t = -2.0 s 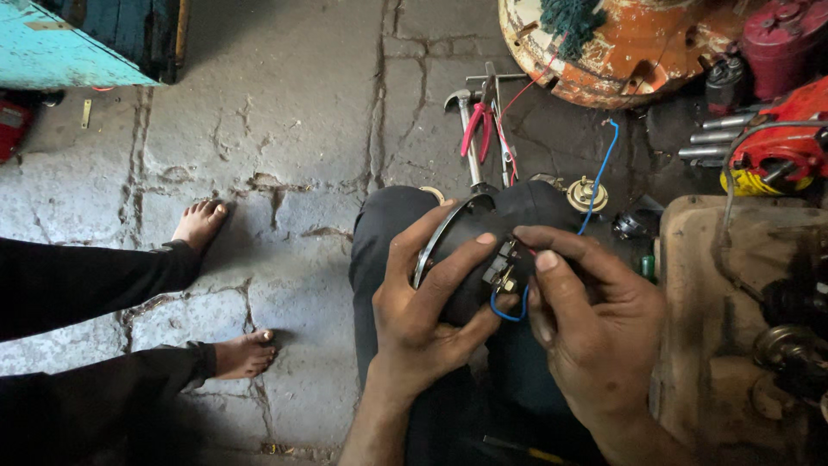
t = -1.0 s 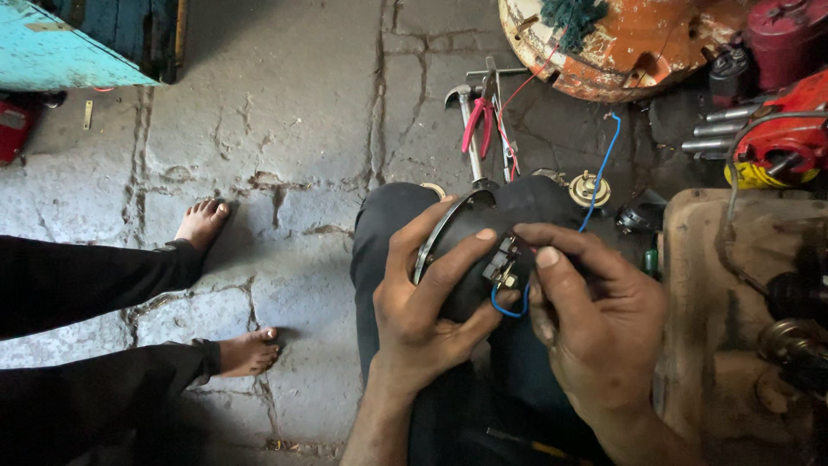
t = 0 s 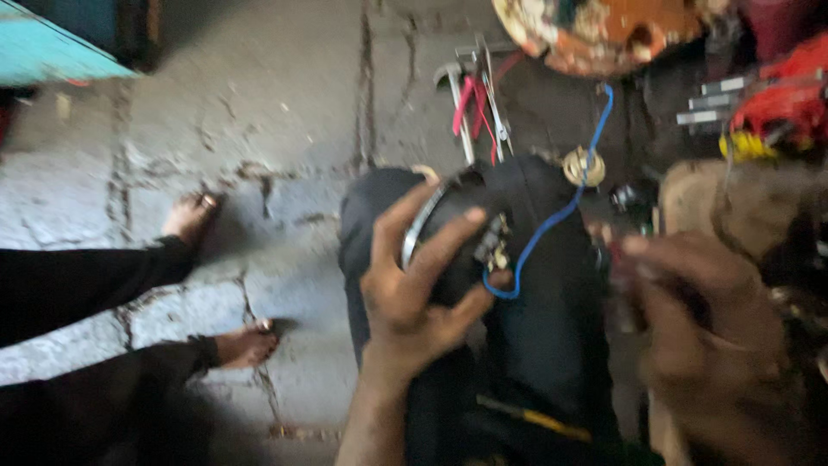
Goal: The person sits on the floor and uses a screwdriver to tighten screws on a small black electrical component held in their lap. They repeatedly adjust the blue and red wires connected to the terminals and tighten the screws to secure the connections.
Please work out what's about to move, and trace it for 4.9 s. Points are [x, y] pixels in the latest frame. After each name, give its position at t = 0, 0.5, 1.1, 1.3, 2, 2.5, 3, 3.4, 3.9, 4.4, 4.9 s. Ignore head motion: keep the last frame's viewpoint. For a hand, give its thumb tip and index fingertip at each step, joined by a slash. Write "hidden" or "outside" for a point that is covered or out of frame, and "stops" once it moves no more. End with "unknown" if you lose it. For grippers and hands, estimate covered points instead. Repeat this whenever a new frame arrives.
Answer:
yellow screwdriver with green handle: [559, 426] [560, 445] [623, 346] [621, 332] [608, 339] [619, 335] [626, 334] [642, 327] [552, 442] [569, 428] [569, 428]
red wire: [616, 265] [612, 275] [636, 223] [631, 228] [622, 229] [620, 240] [645, 252] [657, 162] [620, 289] [547, 219] [534, 243]
blue wire: [556, 216] [552, 229] [575, 214] [575, 213] [571, 214] [576, 210] [566, 211] [582, 210] [583, 213] [598, 179] [589, 199]
left hand: [507, 275]/[474, 212] [509, 272]/[458, 216] [500, 273]/[458, 221] [499, 273]/[458, 221] [497, 276]/[452, 221] [500, 274]/[456, 218] [486, 281]/[446, 219] [502, 274]/[464, 214] [506, 276]/[472, 212] [504, 277]/[470, 215] [490, 290]/[475, 235]
right hand: [637, 280]/[627, 247] outside/[616, 447] [678, 422]/[659, 387] [673, 402]/[651, 376] [642, 395]/[644, 366] [657, 384]/[653, 359] [651, 385]/[651, 344] [683, 392]/[672, 334] [619, 441]/[568, 408] [565, 234]/[555, 203] [549, 252]/[530, 232]

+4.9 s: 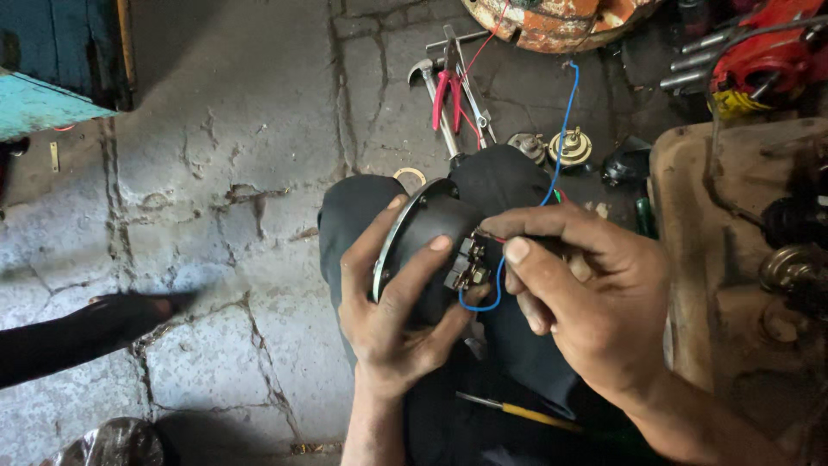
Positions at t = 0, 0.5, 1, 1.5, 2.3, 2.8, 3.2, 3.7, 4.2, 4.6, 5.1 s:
yellow screwdriver with green handle: [556, 422] [556, 422] [556, 422] [556, 422] [556, 422] [556, 422] [556, 422] [556, 422] [556, 422] [561, 427] [627, 327]
red wire: [502, 239] [504, 246] [509, 247] [508, 246] [506, 245] [506, 243] [506, 247] [504, 248] [622, 210] [592, 255] [556, 188]
blue wire: [552, 188] [550, 191] [553, 192] [552, 194] [552, 192] [553, 193] [552, 194] [555, 193] [540, 213] [545, 208] [546, 206]
left hand: [468, 290]/[440, 239] [475, 293]/[453, 251] [478, 299]/[461, 254] [479, 298]/[462, 251] [485, 298]/[459, 251] [481, 300]/[459, 250] [483, 299]/[458, 250] [483, 297]/[457, 248] [486, 288]/[449, 241] [477, 281]/[437, 233] [471, 277]/[432, 229]
right hand: [518, 247]/[497, 229] [518, 255]/[499, 235] [522, 253]/[501, 235] [522, 253]/[503, 235] [522, 254]/[504, 236] [520, 253]/[502, 235] [521, 254]/[502, 237] [521, 254]/[500, 238] [649, 407]/[632, 375] [619, 460]/[615, 422] [667, 377]/[676, 332]

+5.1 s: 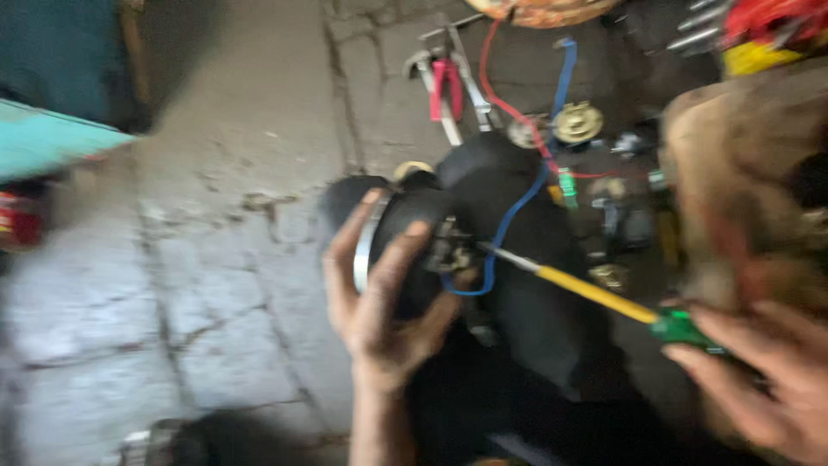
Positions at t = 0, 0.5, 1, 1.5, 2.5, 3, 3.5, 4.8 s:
yellow screwdriver with green handle: [624, 306] [624, 309] [627, 305] [628, 302] [633, 297] [628, 293] [627, 289] [633, 288]
red wire: [556, 168] [640, 240] [615, 237] [616, 231] [623, 224] [626, 219] [649, 135] [622, 205]
right hand: [685, 353]/[692, 306] [699, 354]/[686, 342] [716, 331]/[691, 349] [715, 328]/[691, 347] [712, 319]/[700, 341] [702, 323]/[694, 332] [672, 310]/[677, 283] [686, 294]/[691, 333]

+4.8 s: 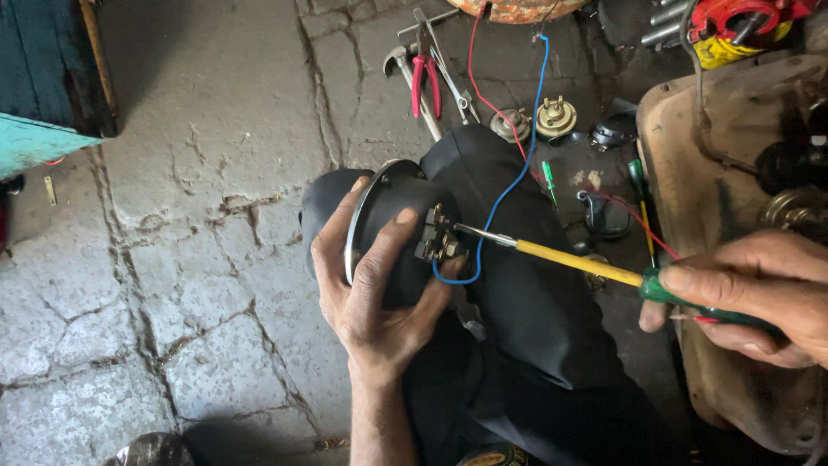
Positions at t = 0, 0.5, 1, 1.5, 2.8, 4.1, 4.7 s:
round black horn with chrome rim: [401, 233] [400, 228] [397, 231] [409, 238] [441, 248] [436, 249] [435, 247]
yellow screwdriver with green handle: [616, 274] [618, 263] [525, 407] stops
red wire: [602, 195] [651, 61] [601, 279] [536, 171] [543, 164] stops
left hand: [455, 263]/[405, 214] [451, 258]/[403, 210] [454, 263]/[404, 213] [460, 268]/[423, 224] [491, 277]/[468, 249] [489, 278]/[463, 248] [484, 276]/[461, 246]
right hand: [666, 279]/[671, 317] [695, 307]/[659, 280] [609, 393]/[575, 367] [505, 225]/[497, 203] [520, 237]/[507, 221] [513, 241]/[500, 224] [513, 238]/[498, 224]

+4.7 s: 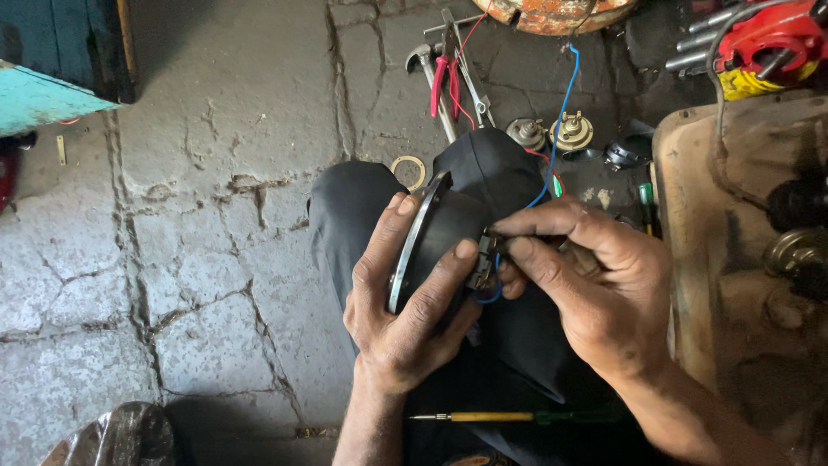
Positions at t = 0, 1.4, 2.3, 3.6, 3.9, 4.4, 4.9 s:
round black horn with chrome rim: [440, 246] [406, 228] [407, 226] [410, 232] [404, 231] [401, 232] [409, 234]
yellow screwdriver with green handle: [515, 416] [515, 416] [608, 296] [619, 282] [635, 322] [523, 412] [523, 412]
red wire: [556, 176] [621, 251] [596, 200] [646, 144] [624, 158] [586, 267] [540, 175]
blue wire: [546, 185] [532, 189] [531, 186] [533, 184] [532, 187] [524, 190] [526, 177]
left hand: [485, 281]/[466, 248] [466, 258]/[415, 204] [466, 261]/[413, 208] [454, 265]/[420, 218] [463, 267]/[411, 214] [457, 268]/[412, 212] [456, 270]/[417, 221]
right hand: [519, 246]/[506, 230] [595, 434]/[581, 405] [662, 342]/[654, 339] [674, 322]/[690, 288] [691, 387]/[670, 347] [589, 383]/[562, 346] [498, 231]/[486, 207]

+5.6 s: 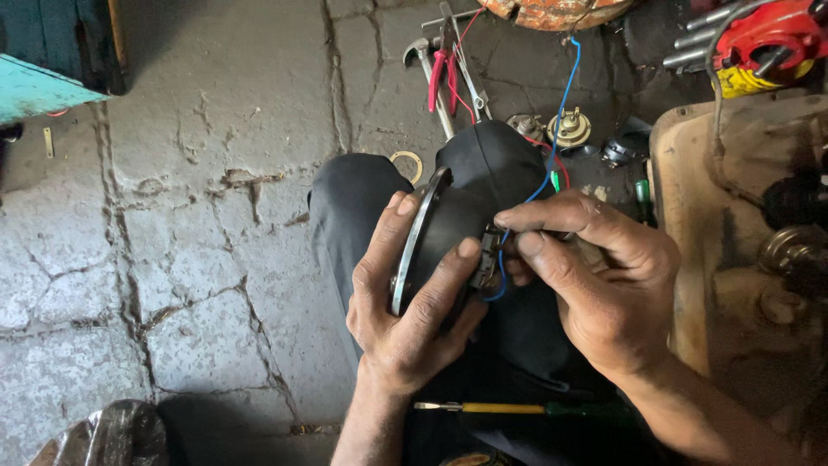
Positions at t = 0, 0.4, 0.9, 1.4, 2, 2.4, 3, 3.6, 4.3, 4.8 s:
round black horn with chrome rim: [442, 243] [445, 244] [443, 242] [443, 243] [440, 241] [441, 241] [438, 240] [438, 242] [424, 241] [419, 240]
red wire: [564, 172] [567, 173] [568, 172] [569, 172] [566, 172] [567, 171] [566, 171] [560, 165] [567, 166] [474, 231]
blue wire: [547, 179] [550, 181] [549, 181] [550, 182] [549, 182] [550, 182] [549, 181] [543, 177] [556, 161] [562, 136]
left hand: [485, 283]/[471, 248] [488, 279]/[471, 246] [490, 279]/[468, 246] [488, 278]/[469, 244] [489, 278]/[466, 244] [490, 280]/[466, 244] [481, 279]/[461, 243] [481, 280]/[461, 237] [489, 279]/[447, 213] [491, 272]/[454, 216]
right hand: [530, 241]/[514, 218] [532, 242]/[516, 221] [529, 242]/[513, 222] [528, 244]/[512, 223] [528, 242]/[510, 224] [527, 242]/[510, 224] [520, 244]/[503, 223] [511, 242]/[493, 228] [485, 238]/[470, 225] [483, 234]/[500, 177]

